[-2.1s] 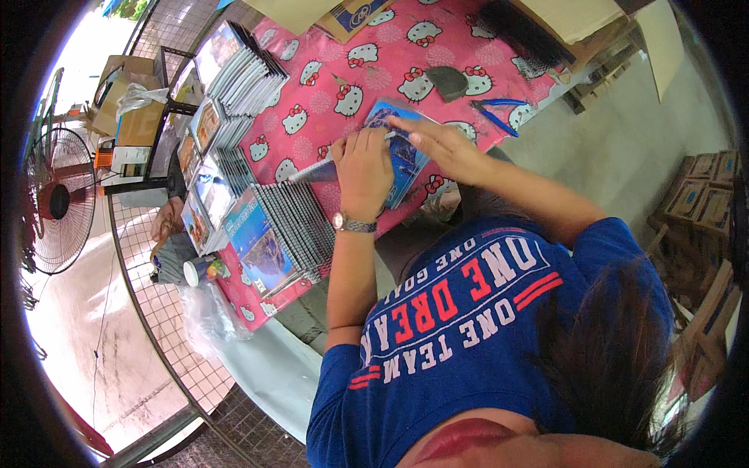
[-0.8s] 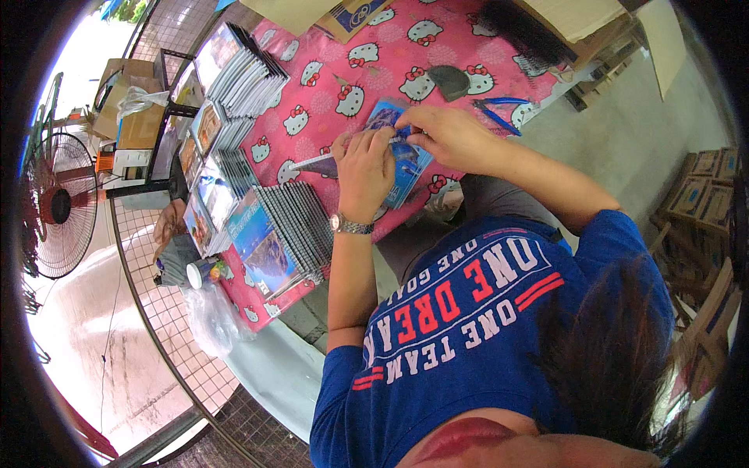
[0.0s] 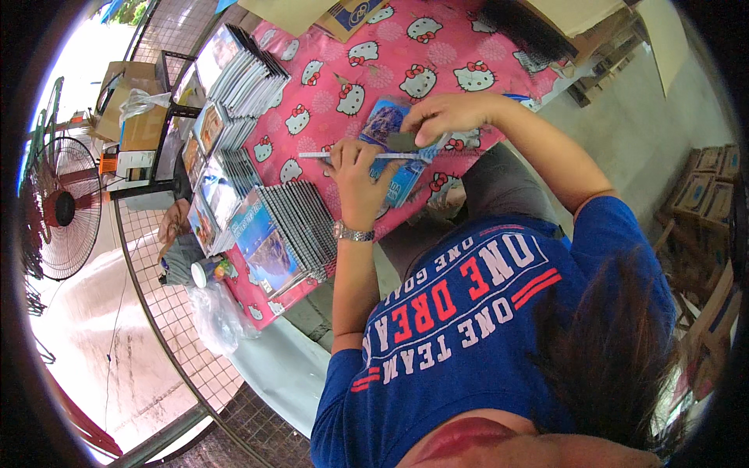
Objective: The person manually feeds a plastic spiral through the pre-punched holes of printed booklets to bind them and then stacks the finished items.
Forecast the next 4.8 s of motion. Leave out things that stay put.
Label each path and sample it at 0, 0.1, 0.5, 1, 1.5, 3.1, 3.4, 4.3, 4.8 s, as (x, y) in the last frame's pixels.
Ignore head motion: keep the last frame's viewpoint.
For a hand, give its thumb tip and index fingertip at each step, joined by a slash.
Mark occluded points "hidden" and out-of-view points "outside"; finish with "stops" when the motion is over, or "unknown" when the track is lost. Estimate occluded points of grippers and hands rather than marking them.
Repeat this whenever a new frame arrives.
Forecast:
blue coastal-cover booklet: (365, 158) (369, 156) (369, 156) (369, 157) (371, 156) (396, 146) (383, 135) (385, 130) (336, 146)
dark green rubber pad: (404, 142) (414, 137) (409, 137) (416, 139) (379, 142) (389, 85) (439, 73) stops
blue-handled pliers: (515, 99) (515, 99) (515, 99) (515, 99) (515, 99) (515, 99) (477, 108) (364, 184) (403, 152)
black spiral coil: (431, 153) (432, 154) (426, 156) (420, 160) (400, 153) (392, 137) (360, 115) (371, 116) (303, 136)
left hand: (400, 163)/(381, 151) (407, 165)/(388, 152) (408, 165)/(387, 149) (409, 167)/(380, 144) (380, 164)/(359, 148) (359, 156)/(345, 151) (342, 166)/(338, 161) (349, 169)/(343, 156) (299, 203)/(292, 196)
right hand: (423, 140)/(405, 133) (429, 142)/(411, 137) (431, 134)/(402, 136) (419, 149)/(396, 140) (398, 148)/(381, 137) (393, 103)/(394, 81) (470, 108)/(473, 74) (372, 188)/(357, 165) (403, 158)/(396, 140)

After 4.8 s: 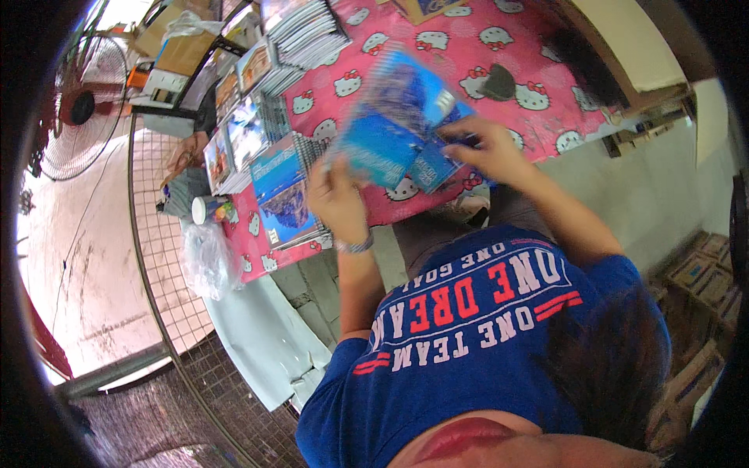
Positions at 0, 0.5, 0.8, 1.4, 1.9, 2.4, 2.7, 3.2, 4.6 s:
blue coastal-cover booklet: (392, 117) (282, 192) stops
blue coastal-cover booklet: (440, 147) (440, 147) (440, 147) (443, 138) (420, 131) (403, 126) (402, 126) (406, 128) (414, 133)
blue-handled pliers: (459, 142) (545, 131) stops
black spiral coil: (360, 97) (308, 183) stops
black spiral coil: hidden hidden (571, 56) (534, 71) (500, 115) (498, 127) (498, 128) (498, 133) (487, 150)
left hand: (337, 161)/(332, 152) (263, 239)/(255, 235) (265, 238)/(259, 234) (420, 116)/(412, 104) (411, 135)/(418, 117) (455, 130)/(451, 115) (458, 131)/(453, 119) (458, 137)/(458, 126) (445, 142)/(440, 128)
right hand: (452, 149)/(449, 130) (558, 77)/(563, 66) (574, 69)/(574, 58) (524, 66)/(526, 57) (487, 119)/(474, 106) (480, 124)/(465, 112) (484, 123)/(466, 113) (478, 128)/(465, 120) (487, 107)/(477, 90)

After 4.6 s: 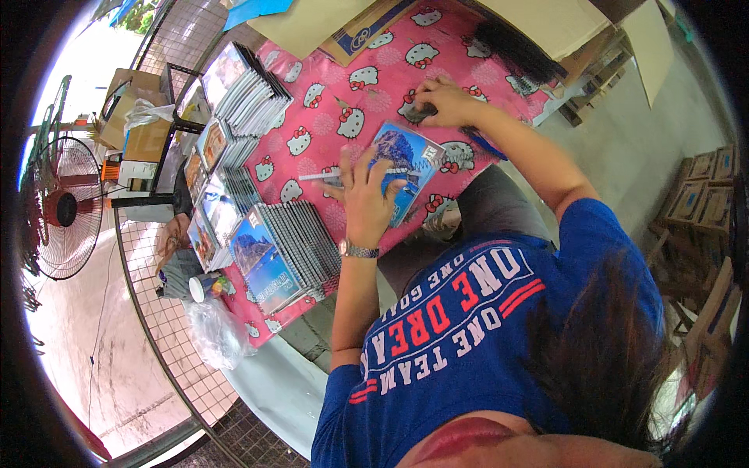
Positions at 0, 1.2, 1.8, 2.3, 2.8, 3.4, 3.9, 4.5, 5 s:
blue coastal-cover booklet: (360, 178) (376, 174) (383, 176) (402, 175) (400, 173) (404, 172) (379, 163) (381, 154) (355, 160)
dark green rubber pad: (423, 109) (407, 162) (398, 157) (379, 157) (369, 151) (373, 141) (423, 98) stops
blue-handled pliers: (482, 142) (482, 142) hidden hidden hidden hidden (484, 149) (340, 228) (367, 233)
black spiral coil: (435, 171) (423, 174) (419, 169) (412, 167) (412, 161) (403, 160) (359, 142) (366, 145) (354, 151)
left hand: (394, 176)/(385, 165) (412, 180)/(388, 161) (398, 178)/(376, 163) (385, 177)/(367, 163) (362, 179)/(348, 167) (359, 178)/(349, 172) (346, 181)/(340, 178) (352, 190)/(349, 185) (320, 199)/(311, 192)
right hand: (428, 127)/(414, 113) (425, 168)/(394, 156) (415, 164)/(384, 157) (401, 160)/(375, 156) (387, 158)/(358, 161) (388, 146)/(374, 133) (475, 149)/(473, 125) (375, 206)/(356, 191) (390, 204)/(375, 192)

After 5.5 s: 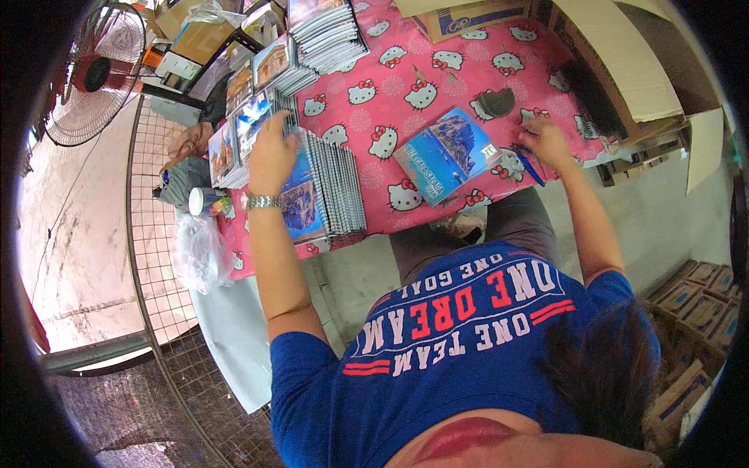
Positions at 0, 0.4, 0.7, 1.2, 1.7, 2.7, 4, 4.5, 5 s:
blue coastal-cover booklet: (448, 154) (448, 154) (448, 154) (456, 155) (462, 145) (445, 141) (440, 144) (451, 148) (458, 144)
dark green rubber pad: (497, 102) (497, 102) (497, 102) (497, 102) (497, 102) (497, 102) (497, 102) (483, 149) (484, 152)
blue-handled pliers: (525, 160) (548, 160) stops
black spiral coil: hidden hidden (570, 82) (534, 126) (527, 135) (512, 143) (505, 159) (489, 172) (482, 169)
left hand: (287, 135)/(280, 123) (286, 184)/(267, 170) (357, 159)/(336, 136) (431, 133)/(425, 124) (420, 136)/(423, 121) (468, 148)/(467, 138) (472, 158)/(474, 145) (461, 173)/(445, 155) (469, 175)/(454, 152)
right hand: (524, 134)/(525, 125) (574, 94)/(576, 85) (563, 81)/(563, 72) (520, 123)/(518, 116) (510, 128)/(503, 112) (497, 148)/(487, 135) (483, 131)/(477, 122) (487, 155)/(463, 143) (491, 170)/(474, 155)

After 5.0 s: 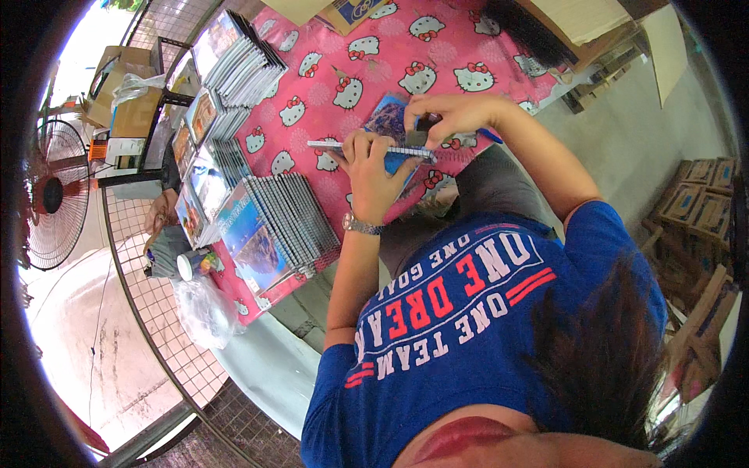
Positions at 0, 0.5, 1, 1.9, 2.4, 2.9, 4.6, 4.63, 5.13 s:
blue coastal-cover booklet: (370, 152) (370, 153) (377, 150) (404, 149) (407, 148) (391, 134) (380, 124) (380, 124) (383, 118)
dark green rubber pad: (418, 136) (424, 129) (379, 135) (374, 126) (373, 119) (416, 77) stops
blue-handled pliers: (487, 135) (487, 135) (487, 135) (487, 135) (487, 135) (487, 135) (472, 122) (473, 124) (371, 171)
black spiral coil: (424, 153) (423, 156) (407, 149) (410, 142) (413, 137) (378, 109) (363, 107) stops
left hand: (415, 161)/(390, 145) (418, 164)/(387, 141) (396, 158)/(368, 141) (364, 150)/(351, 136) (364, 147)/(351, 135) (348, 147)/(339, 139) (342, 150)/(333, 146) (342, 150)/(333, 145) (349, 161)/(339, 147)
right hand: (432, 152)/(412, 141) (425, 145)/(401, 140) (400, 137)/(382, 133) (377, 132)/(360, 130) (371, 131)/(361, 132) (403, 55)/(399, 47) (472, 127)/(474, 103) (474, 134)/(475, 109) (378, 176)/(367, 149)

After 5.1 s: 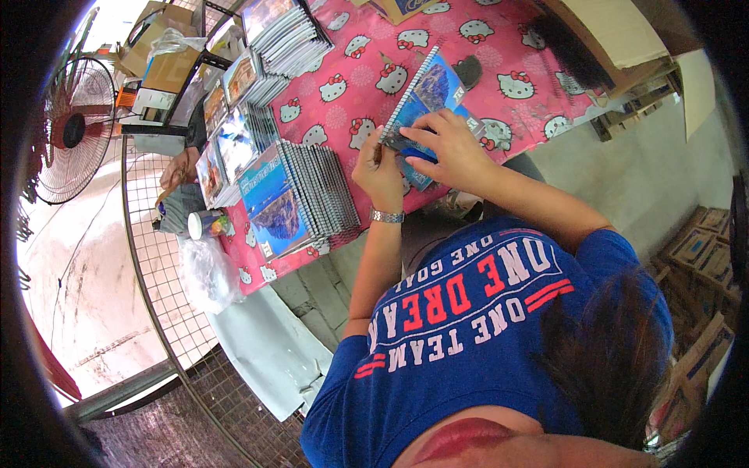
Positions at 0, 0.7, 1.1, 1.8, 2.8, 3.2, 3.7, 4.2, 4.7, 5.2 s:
blue coastal-cover booklet: (424, 108) (424, 105) (395, 107) (270, 206) (274, 201) stops
blue coastal-cover booklet: (438, 140) (438, 140) (438, 140) (438, 140) (438, 140) (433, 130) (434, 131) (436, 134) (423, 116) (393, 124)
blue-handled pliers: (415, 147) (417, 144) (425, 148) (524, 115) stops
black spiral coil: (408, 94) (415, 89) (380, 89) (295, 193) stops
black spiral coil: hidden hidden hidden hidden (485, 77) (507, 111) (501, 118) (500, 117) (474, 114) (469, 117)
left hand: (386, 142)/(379, 127) (387, 139)/(380, 124) (360, 145)/(352, 133) (261, 255)/(250, 249) (442, 169)/(435, 150) (450, 158)/(442, 143) (451, 156)/(441, 140) (407, 115)/(398, 104) (407, 120)/(409, 104) (430, 127)/(435, 113)
right hand: (414, 159)/(408, 131) (415, 159)/(415, 131) (412, 153)/(402, 142) (532, 48)/(541, 41) (474, 82)/(465, 65) (492, 111)/(487, 105) (485, 114)/(482, 119) (486, 115)/(483, 119) (462, 121)/(458, 91) (457, 120)/(443, 108)

